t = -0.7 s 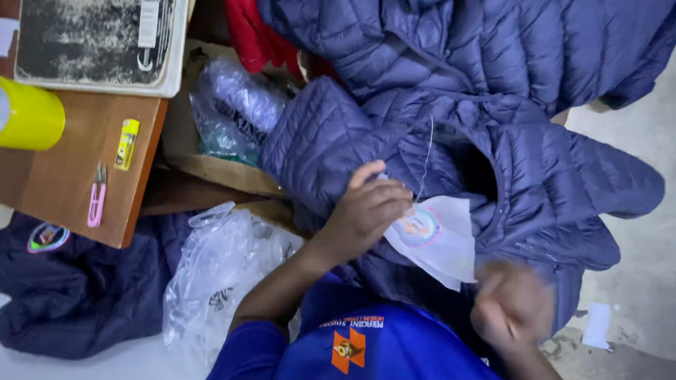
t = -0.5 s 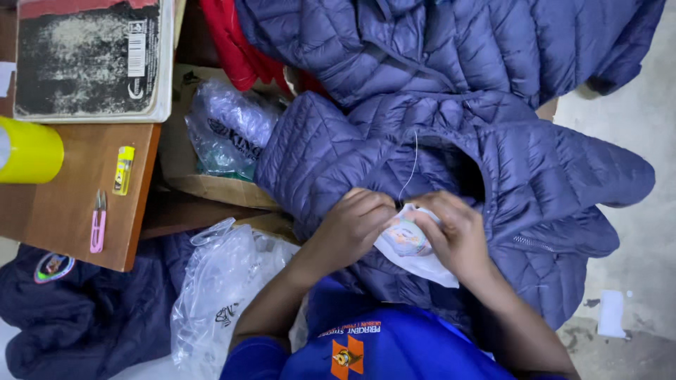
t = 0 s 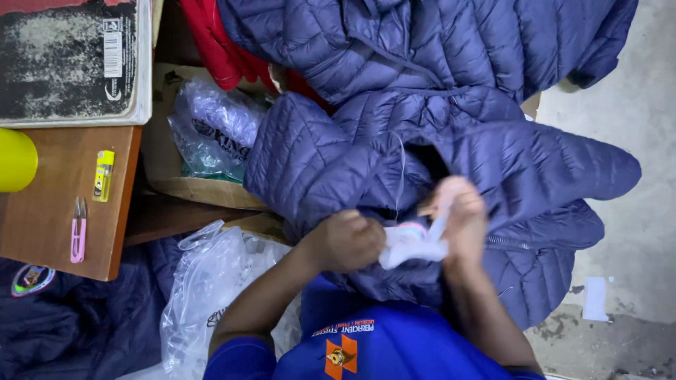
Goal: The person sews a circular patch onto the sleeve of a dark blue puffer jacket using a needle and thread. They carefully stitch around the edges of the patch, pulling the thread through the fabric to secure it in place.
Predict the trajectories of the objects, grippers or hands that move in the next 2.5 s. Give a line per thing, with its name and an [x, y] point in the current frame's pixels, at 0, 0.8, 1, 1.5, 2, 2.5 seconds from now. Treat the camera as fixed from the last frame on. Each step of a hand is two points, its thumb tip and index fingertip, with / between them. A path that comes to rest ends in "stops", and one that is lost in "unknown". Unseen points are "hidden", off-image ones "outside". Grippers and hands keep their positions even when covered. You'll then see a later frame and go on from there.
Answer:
white backing sheet with round patch: [414, 241] [409, 268] [423, 275] [400, 252] [377, 248] [385, 228]
left hand: [379, 229]/[377, 231] [390, 256]/[383, 233] [391, 257]/[384, 252] [366, 288]/[344, 279] [294, 245]/[290, 234] [377, 253]/[375, 249]
right hand: [443, 189]/[438, 201] [396, 244]/[398, 238] [400, 258]/[405, 259] [413, 213]/[414, 214] [400, 206]/[401, 215] [421, 240]/[398, 205]

